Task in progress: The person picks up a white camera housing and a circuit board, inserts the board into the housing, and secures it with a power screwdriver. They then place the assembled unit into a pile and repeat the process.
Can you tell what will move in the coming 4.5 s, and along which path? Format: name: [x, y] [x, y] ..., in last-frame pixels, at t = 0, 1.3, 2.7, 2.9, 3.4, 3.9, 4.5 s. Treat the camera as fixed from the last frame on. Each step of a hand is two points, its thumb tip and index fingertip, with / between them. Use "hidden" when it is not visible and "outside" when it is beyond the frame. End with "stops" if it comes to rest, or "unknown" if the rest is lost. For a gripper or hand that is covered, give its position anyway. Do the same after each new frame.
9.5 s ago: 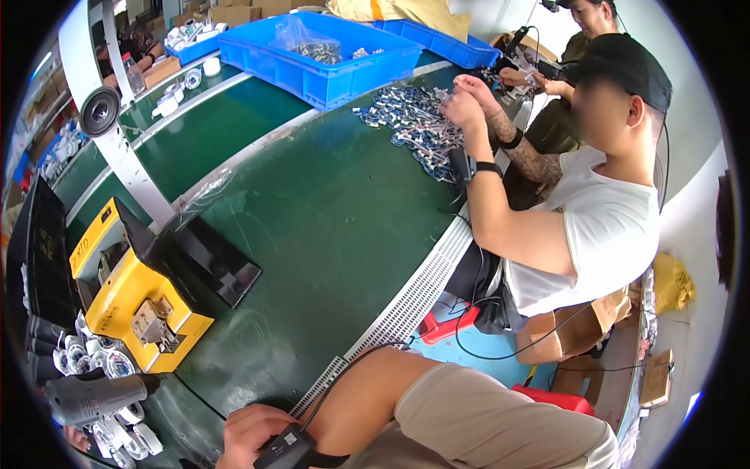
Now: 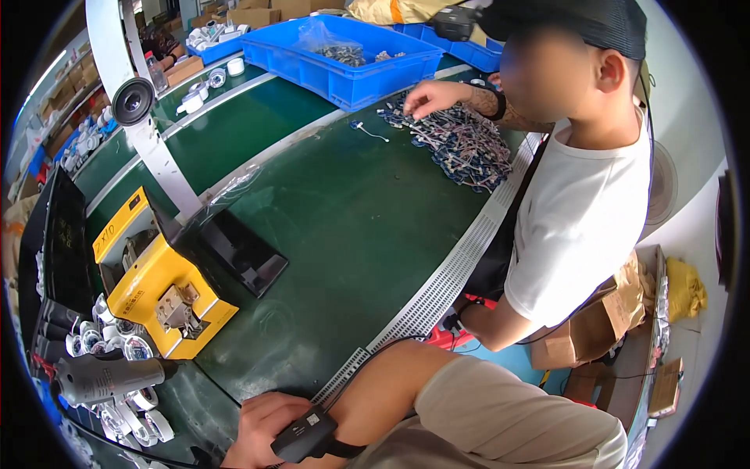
right hand: outside outside outside outside [398, 209]/[383, 223] outside outside

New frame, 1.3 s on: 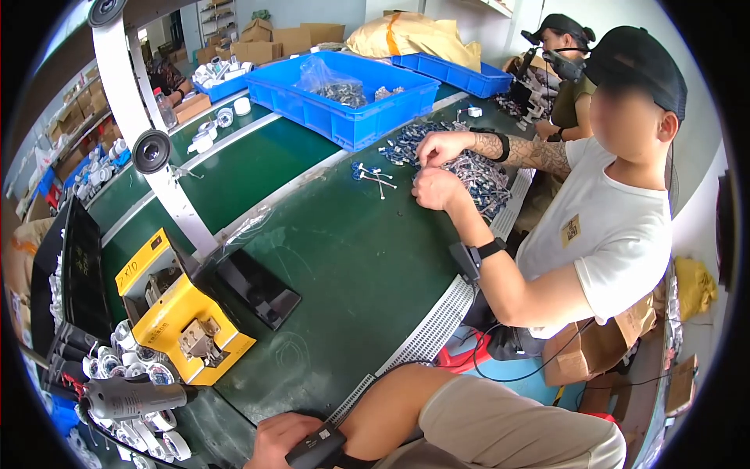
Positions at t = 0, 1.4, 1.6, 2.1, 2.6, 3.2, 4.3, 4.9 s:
right hand: outside outside outside [402, 245]/[388, 258] outside outside outside outside

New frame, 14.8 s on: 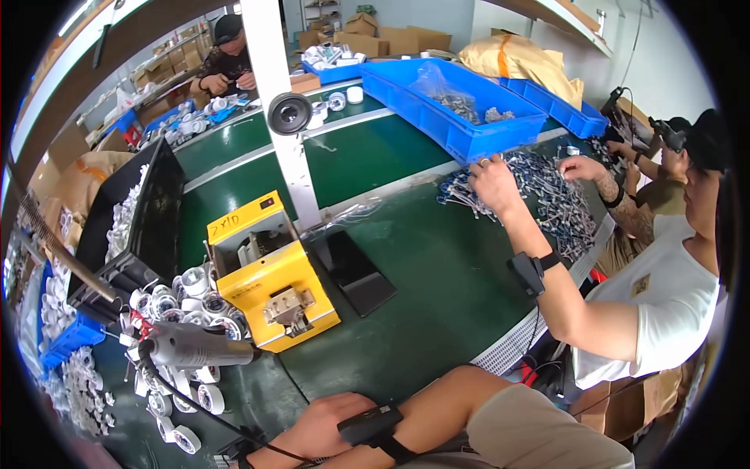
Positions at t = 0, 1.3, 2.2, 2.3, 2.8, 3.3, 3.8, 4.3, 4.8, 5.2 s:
right hand: outside outside outside outside outside outside outside outside stops

